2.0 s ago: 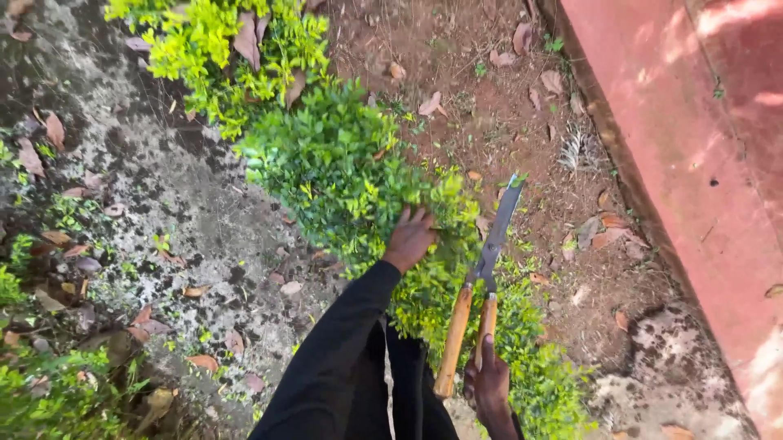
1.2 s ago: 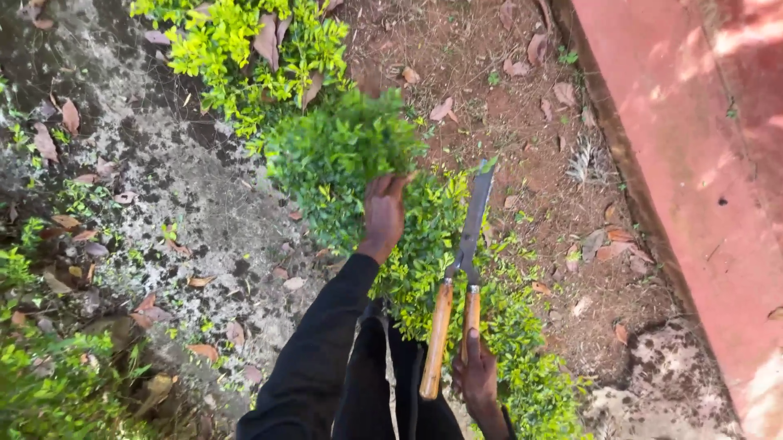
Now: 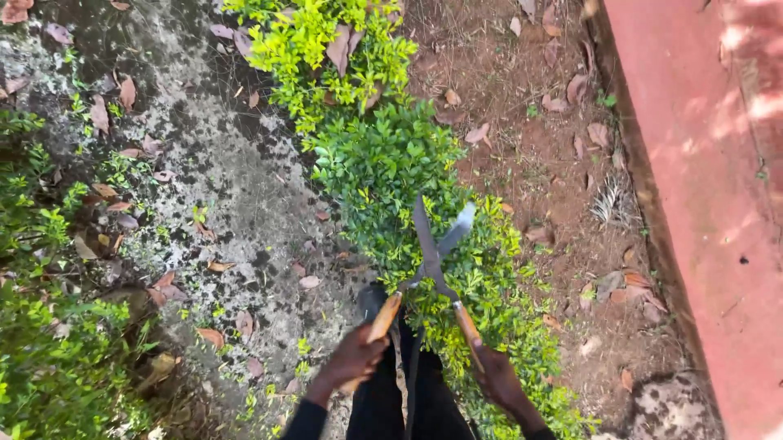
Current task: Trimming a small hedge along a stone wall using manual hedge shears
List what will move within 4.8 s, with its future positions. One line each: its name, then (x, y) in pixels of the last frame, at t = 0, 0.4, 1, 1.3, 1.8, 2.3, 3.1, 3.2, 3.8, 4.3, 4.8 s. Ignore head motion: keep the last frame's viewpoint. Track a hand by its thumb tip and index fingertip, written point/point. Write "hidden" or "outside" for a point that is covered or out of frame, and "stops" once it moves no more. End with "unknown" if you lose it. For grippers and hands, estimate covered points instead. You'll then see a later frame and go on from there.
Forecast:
hedge shears with wooden handles: (429, 265) (435, 255) (426, 258) (418, 271) (404, 242) (402, 235) (411, 228) (415, 231) (420, 215) (414, 238) (390, 225)
left hand: (388, 339)/(387, 329) (397, 318)/(402, 327) (381, 330)/(382, 343) (411, 343)/(417, 358) (390, 309)/(395, 324) (392, 301)/(393, 315) (378, 306)/(381, 321) (379, 304)/(381, 316) (387, 285)/(390, 296) (388, 323)/(391, 333) (398, 295)/(400, 314)
right hand: (477, 342)/(468, 364) (463, 322)/(455, 346) (471, 329)/(464, 347) (438, 330)/(429, 363) (432, 299)/(425, 326) (431, 294)/(422, 318) (462, 297)/(458, 323) (464, 297)/(458, 321) (463, 277)/(461, 299) (470, 306)/(464, 330) (422, 279)/(422, 311)

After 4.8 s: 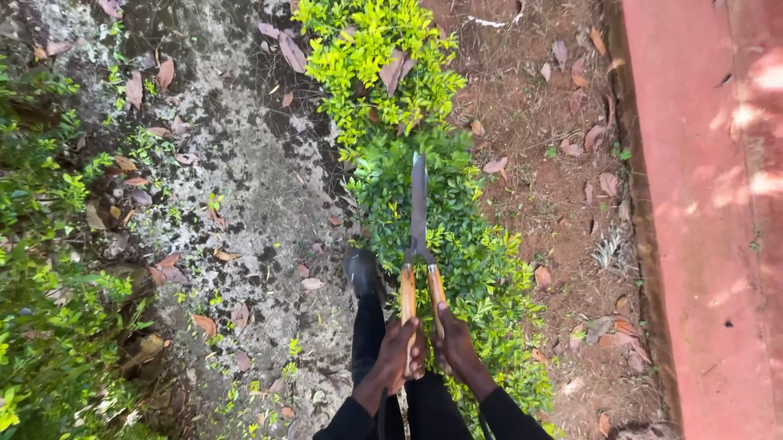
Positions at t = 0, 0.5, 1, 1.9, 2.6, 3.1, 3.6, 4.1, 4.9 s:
hedge shears with wooden handles: (418, 247) (423, 247) (428, 259) (422, 247) (404, 245) (398, 238) (398, 234) (375, 234) (356, 246)
left hand: (418, 315)/(417, 333) (388, 316)/(391, 326) (426, 326)/(426, 335) (390, 322)/(391, 334) (381, 325)/(384, 337) (389, 320)/(392, 329) (382, 315)/(389, 325) (385, 294)/(389, 305) (354, 319)/(358, 328)
right hand: (443, 303)/(437, 334) (464, 311)/(463, 334) (449, 316)/(440, 348) (472, 309)/(471, 337) (460, 304)/(461, 335) (448, 302)/(445, 326) (449, 297)/(445, 326) (409, 280)/(406, 308) (395, 299)/(395, 326)

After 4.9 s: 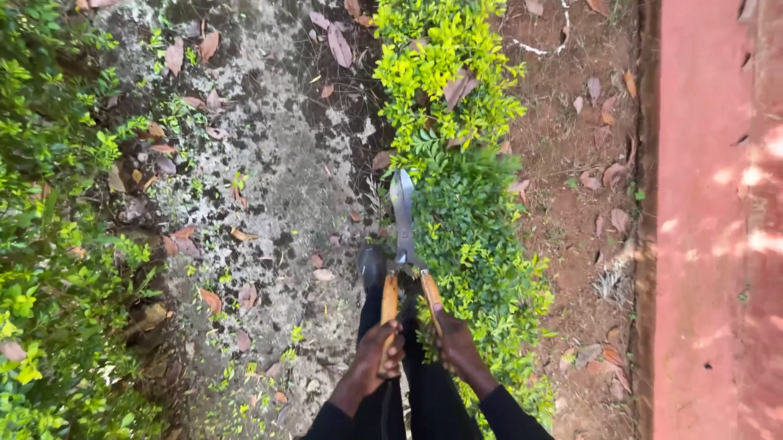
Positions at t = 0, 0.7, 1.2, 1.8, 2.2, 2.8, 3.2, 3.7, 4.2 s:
hedge shears with wooden handles: (405, 252) (397, 184) (401, 181) (419, 194) (423, 181) (448, 173) (468, 155) (468, 160) (476, 128)
left hand: (396, 321)/(399, 331) (394, 245)/(396, 251) (361, 242)/(363, 254) (371, 249)/(370, 260) (392, 242)/(388, 250) (423, 229)/(415, 244) (433, 206)/(434, 219) (422, 210)/(417, 218) (439, 186)/(433, 195)
right hand: (438, 308)/(433, 333) (408, 234)/(403, 258) (429, 245)/(424, 267) (442, 264)/(430, 284) (432, 245)/(422, 261) (453, 232)/(439, 252) (475, 216)/(463, 239) (490, 220)/(479, 246) (501, 197)/(487, 218)

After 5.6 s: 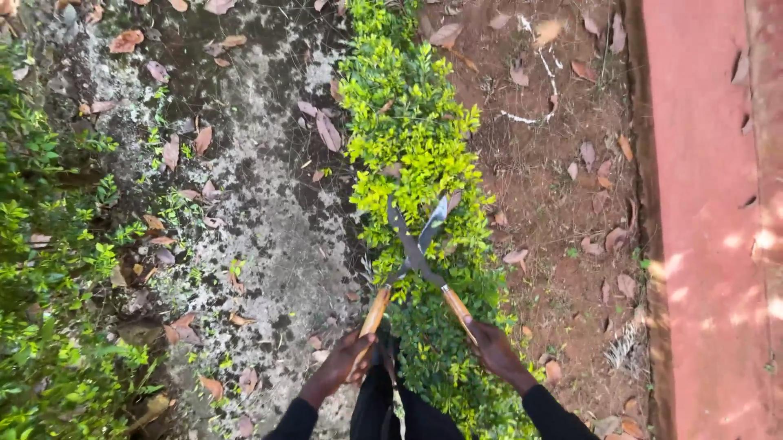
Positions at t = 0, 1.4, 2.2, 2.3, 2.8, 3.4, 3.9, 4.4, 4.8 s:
hedge shears with wooden handles: (415, 259) (403, 248) (415, 218) (421, 229) (427, 210) (404, 212) (432, 216) (423, 226) (446, 165)
left hand: (373, 335)/(373, 343) (370, 318)/(377, 325) (378, 293)/(381, 302) (371, 295)/(372, 303) (392, 282)/(393, 290) (394, 280)/(397, 291) (418, 279)/(419, 286) (370, 284)/(373, 290) (436, 210)/(436, 223)
right hand: (469, 322)/(465, 343) (430, 318)/(422, 321) (437, 283)/(431, 312) (451, 294)/(451, 323) (450, 275)/(445, 304) (423, 266)/(413, 294) (448, 273)/(431, 291) (458, 289)/(451, 318) (465, 201)/(444, 234)

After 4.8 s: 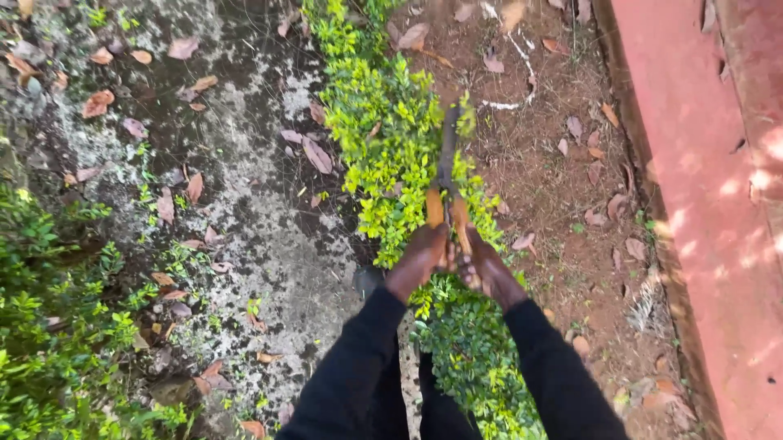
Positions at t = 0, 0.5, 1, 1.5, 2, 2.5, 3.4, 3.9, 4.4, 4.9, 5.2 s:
hedge shears with wooden handles: (444, 181) (391, 260) (376, 241) (359, 239) (346, 203) (349, 213) (348, 183) (333, 154) (343, 76) (349, 91) (335, 42)
left hand: (443, 226)/(445, 237) (356, 338)/(360, 348) (354, 323)/(361, 332) (360, 309)/(363, 318) (358, 265)/(360, 291) (360, 274)/(360, 289) (330, 265)/(336, 273) (327, 235)/(324, 247) (316, 143)/(320, 155) (314, 158)/(321, 168) (324, 112)/(328, 125)
right hand: (471, 216)/(456, 250) (450, 312)/(455, 339) (433, 299)/(430, 314) (399, 287)/(403, 311) (383, 251)/(381, 275) (374, 258)/(371, 284) (390, 247)/(391, 271) (375, 206)/(378, 233) (379, 120)/(382, 152) (392, 135)/(396, 163) (368, 80)/(371, 114)

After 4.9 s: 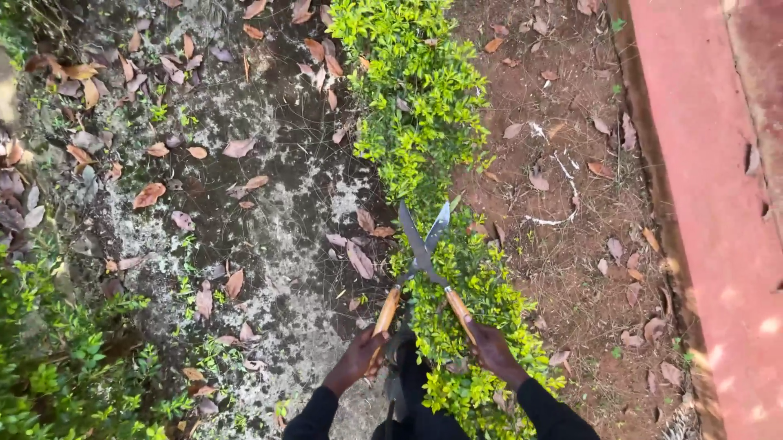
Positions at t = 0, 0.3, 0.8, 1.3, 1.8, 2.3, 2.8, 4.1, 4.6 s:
hedge shears with wooden handles: (422, 260) (411, 210) (416, 209) (422, 156) (433, 145) (432, 120) (426, 125) (404, 106) (391, 97)
left hand: (387, 333)/(389, 335) (395, 277)/(395, 281) (376, 275)/(377, 277) (402, 218)/(398, 230) (409, 198)/(407, 208) (415, 181)/(414, 188) (369, 173)/(371, 179) (339, 150)/(343, 158) (354, 166)/(358, 173)
right hand: (465, 316)/(466, 341) (446, 261)/(444, 288) (460, 267)/(453, 287) (435, 207)/(426, 233) (438, 191)/(424, 218) (440, 172)/(420, 195) (450, 187)/(440, 214) (455, 151)/(451, 167) (430, 147)/(427, 172)

